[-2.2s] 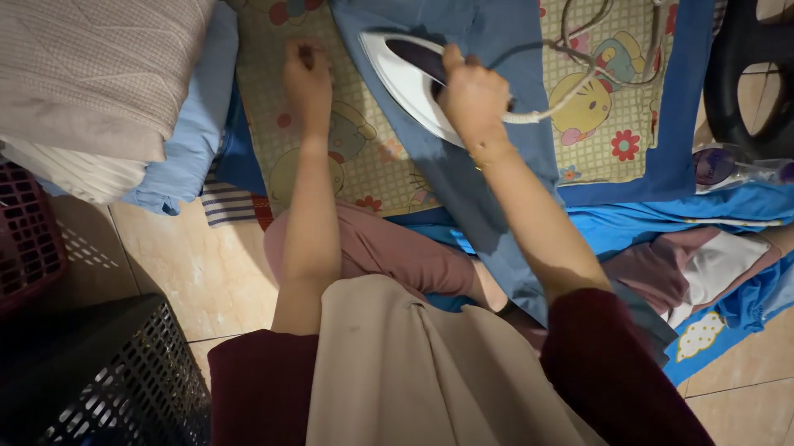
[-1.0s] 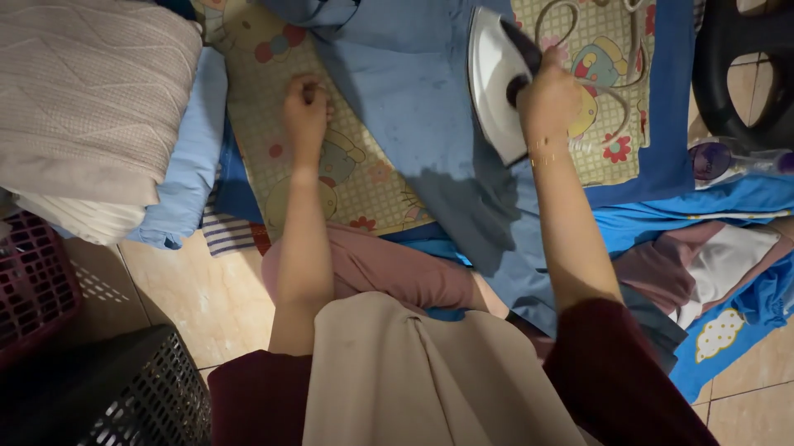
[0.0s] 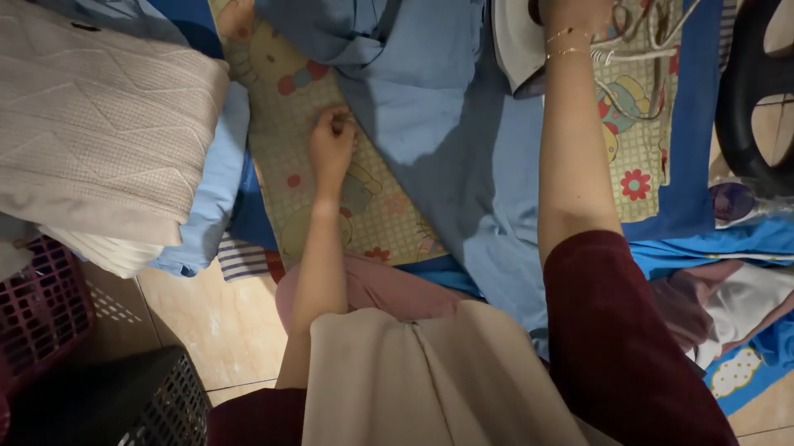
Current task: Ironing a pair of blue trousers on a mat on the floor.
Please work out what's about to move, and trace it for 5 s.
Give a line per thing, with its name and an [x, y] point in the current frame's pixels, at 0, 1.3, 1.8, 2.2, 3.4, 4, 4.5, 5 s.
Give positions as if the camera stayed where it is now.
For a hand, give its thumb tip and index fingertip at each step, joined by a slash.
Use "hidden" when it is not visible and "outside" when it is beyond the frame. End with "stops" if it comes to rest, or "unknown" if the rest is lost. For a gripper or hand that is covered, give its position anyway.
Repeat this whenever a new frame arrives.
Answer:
white and purple iron: hidden [424, 145] [429, 157] [546, 173] [467, 191] [447, 171] [428, 178] [399, 141]
left hand: [349, 119]/[347, 107] [325, 118]/[323, 108] [336, 120]/[341, 122] [369, 134]/[368, 140] [347, 122]/[351, 120] [336, 120]/[336, 113] [325, 116]/[328, 106] [324, 117]/[326, 107]

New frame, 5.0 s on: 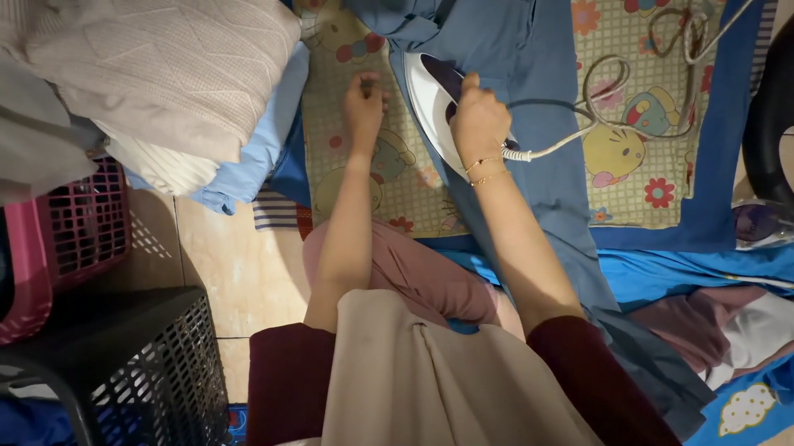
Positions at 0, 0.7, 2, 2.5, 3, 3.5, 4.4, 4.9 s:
white and purple iron: [444, 109] [436, 108] [533, 138] [519, 153] [484, 134] [555, 147] [547, 71] [553, 60]
left hand: [376, 85]/[378, 76] [378, 84]/[379, 73] [405, 90]/[403, 95] [407, 93]/[405, 98] [404, 93]/[404, 99] [406, 96]/[404, 99] [411, 84]/[408, 91] [412, 84]/[409, 91]
right hand: [467, 107]/[474, 89] [464, 101]/[465, 79] [557, 140]/[563, 131] [548, 148]/[555, 137] [520, 135]/[520, 119] [588, 147]/[596, 133] [567, 46]/[592, 22] [575, 29]/[598, 8]

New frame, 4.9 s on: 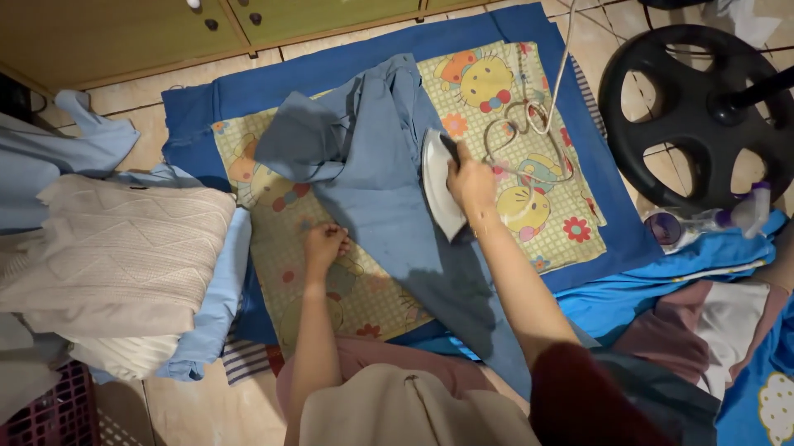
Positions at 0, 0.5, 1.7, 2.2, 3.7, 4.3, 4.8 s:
white and purple iron: [445, 182] [445, 145] [444, 170] [451, 193] [441, 232] [439, 240] [441, 212]
right hand: [450, 159]/[461, 141] [450, 118]/[460, 104] [450, 148]/[459, 126] [459, 173]/[470, 152] [446, 216]/[459, 193] [446, 226]/[459, 204] [448, 195]/[460, 174]

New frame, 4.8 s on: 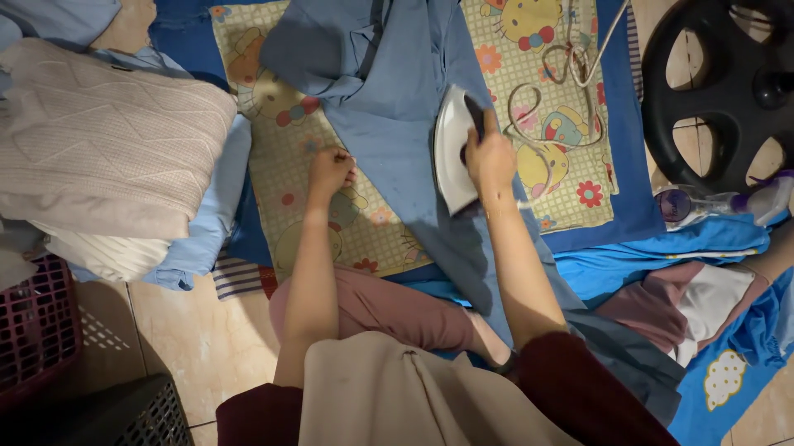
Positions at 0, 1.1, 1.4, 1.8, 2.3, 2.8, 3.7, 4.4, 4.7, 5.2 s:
white and purple iron: [460, 149] [460, 137] [455, 175] [459, 141] [455, 166] [436, 196] [371, 156] [466, 170] [469, 159] [465, 134]
left hand: [353, 156]/[353, 158] [352, 156]/[353, 158] [352, 158]/[353, 159] [353, 159]/[354, 160] [353, 159]/[354, 160] [354, 159]/[355, 161] [324, 153]/[319, 146] [327, 156]/[326, 147] [326, 157]/[327, 148] [332, 155]/[330, 146]
right hand: [472, 130]/[489, 109] [470, 117]/[489, 98] [465, 161]/[482, 138] [469, 123]/[488, 103] [463, 155]/[479, 132] [446, 190]/[452, 162] [369, 139]/[369, 109] [473, 161]/[481, 137] [477, 146]/[491, 125] [475, 114]/[489, 94]

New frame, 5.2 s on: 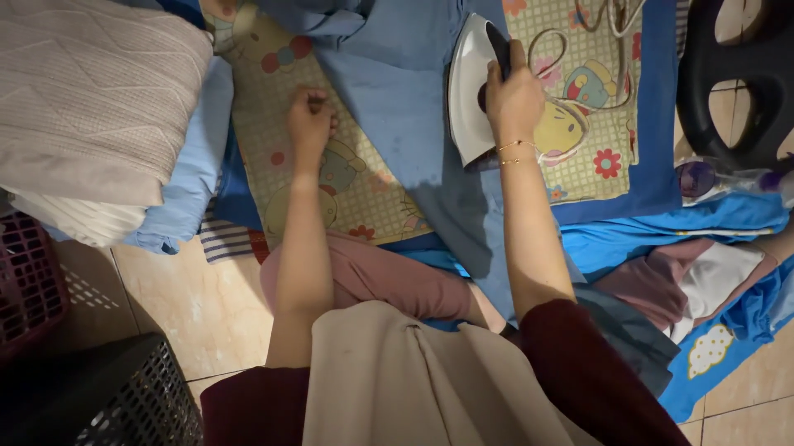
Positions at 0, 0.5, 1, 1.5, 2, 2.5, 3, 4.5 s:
white and purple iron: [480, 90] [487, 56] [577, 35] [568, 46] stops
blue trousers: [437, 134] [437, 134] [437, 134] [440, 66] [438, 68] [437, 95] [447, 98] [447, 91]
left hand: [326, 106]/[324, 96] [325, 103]/[326, 95] [332, 64]/[318, 53] outside [364, 45]/[309, 17] [472, 224]/[462, 209] [526, 304]/[524, 274] [546, 295]/[539, 282]
right hand: [492, 66]/[511, 43] [502, 24]/[521, 1] outside outside [507, 113]/[504, 100] [545, 261]/[549, 245] [576, 288]/[573, 263] [622, 283]/[613, 273]

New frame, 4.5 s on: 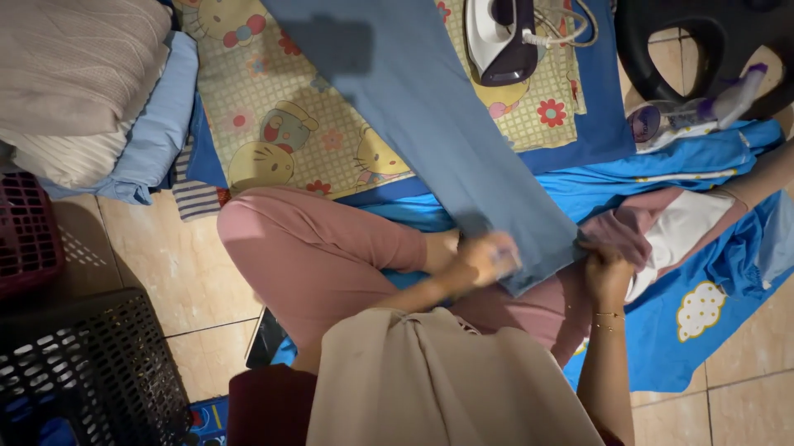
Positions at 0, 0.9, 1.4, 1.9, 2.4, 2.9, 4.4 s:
white and purple iron: [500, 22] outside [437, 15] outside [409, 52] outside [394, 31]
blue trousers: [416, 81] [381, 38] stops
left hand: [510, 260]/[504, 250] [343, 95]/[345, 104] [326, 51]/[326, 69] [324, 55]/[325, 63] [326, 56]/[326, 62] [327, 47]/[326, 62] [323, 43]/[325, 52]
right hand: [597, 252]/[586, 241] [521, 4]/outside outside outside [411, 26]/[427, 2] outside [393, 1]/outside

